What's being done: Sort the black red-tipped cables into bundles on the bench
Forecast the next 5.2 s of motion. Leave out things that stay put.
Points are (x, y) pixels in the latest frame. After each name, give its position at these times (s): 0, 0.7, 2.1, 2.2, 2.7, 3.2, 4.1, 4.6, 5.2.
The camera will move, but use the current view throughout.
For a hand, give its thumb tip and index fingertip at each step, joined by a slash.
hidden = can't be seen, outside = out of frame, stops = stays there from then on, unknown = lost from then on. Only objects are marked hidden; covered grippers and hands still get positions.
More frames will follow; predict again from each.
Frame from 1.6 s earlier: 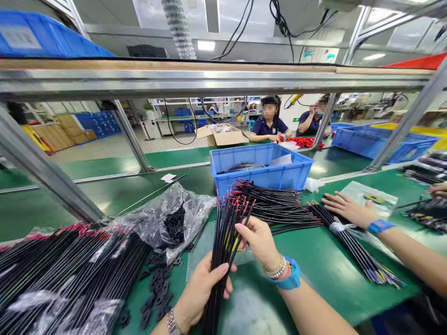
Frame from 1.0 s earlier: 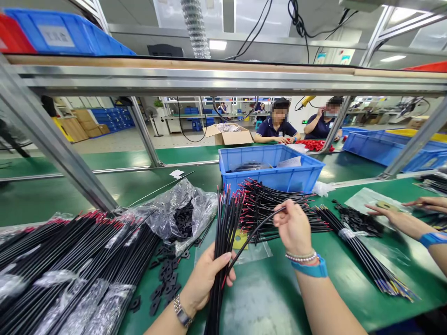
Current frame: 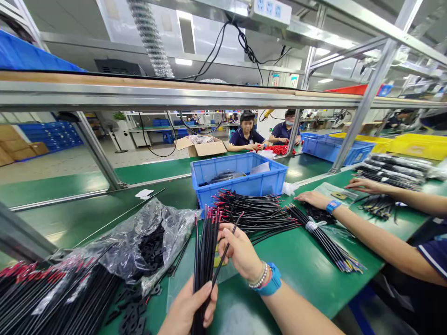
bundle of black red-tipped cables: (204, 277) (204, 280) (196, 273) (196, 270) (196, 271) (197, 294) (201, 300) (200, 299) (203, 302)
smaller bundle of black red-tipped cables: (222, 259) (222, 266) (234, 265) (235, 262) (235, 264) (232, 274) (231, 280) (237, 275) (240, 280)
left hand: (213, 279)/(213, 286) (214, 277)/(213, 281) (204, 270)/(205, 279) (205, 270)/(206, 271) (203, 266)/(204, 274) (206, 269)/(208, 270) (213, 277)/(213, 278) (213, 276)/(215, 279) (217, 281)/(220, 281)
right hand: (223, 232)/(218, 230) (221, 235)/(223, 242) (232, 221)/(230, 223) (232, 222)/(230, 223) (231, 223)/(230, 225) (231, 225)/(228, 225) (224, 232)/(227, 239) (220, 244)/(219, 240) (229, 227)/(230, 231)

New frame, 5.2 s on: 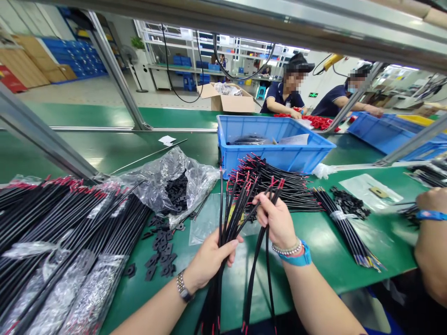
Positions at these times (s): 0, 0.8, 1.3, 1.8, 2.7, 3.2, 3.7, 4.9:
bundle of black red-tipped cables: (222, 251) (219, 254) (220, 258) (219, 257) (215, 246) (217, 250) (214, 245) (218, 250)
smaller bundle of black red-tipped cables: (263, 247) (268, 247) (262, 255) (297, 204) (275, 246) (261, 254) (265, 249) (331, 240)
left hand: (238, 240)/(238, 239) (238, 237)/(236, 228) (240, 245)/(241, 236) (238, 241)/(238, 221) (224, 229)/(224, 210) (233, 235)/(228, 216) (227, 227)/(224, 215) (232, 237)/(238, 224)
right hand: (260, 196)/(257, 199) (261, 202)/(252, 196) (247, 206)/(241, 203) (335, 184)/(328, 183) (279, 195)/(274, 203) (253, 208)/(248, 203) (265, 202)/(261, 205) (301, 239)/(295, 223)

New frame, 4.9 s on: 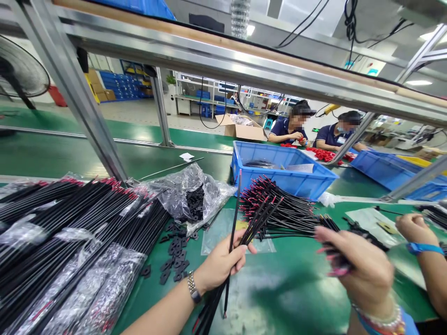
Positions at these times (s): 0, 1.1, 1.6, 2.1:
smaller bundle of black red-tipped cables: (337, 253) (308, 283) (311, 303) hidden
left hand: (248, 247)/(251, 237) (242, 239)/(243, 229) (197, 234)/(200, 232) (194, 235)/(196, 235)
right hand: (311, 253)/(305, 235) (254, 288)/(251, 288) (275, 291)/(270, 288) unknown

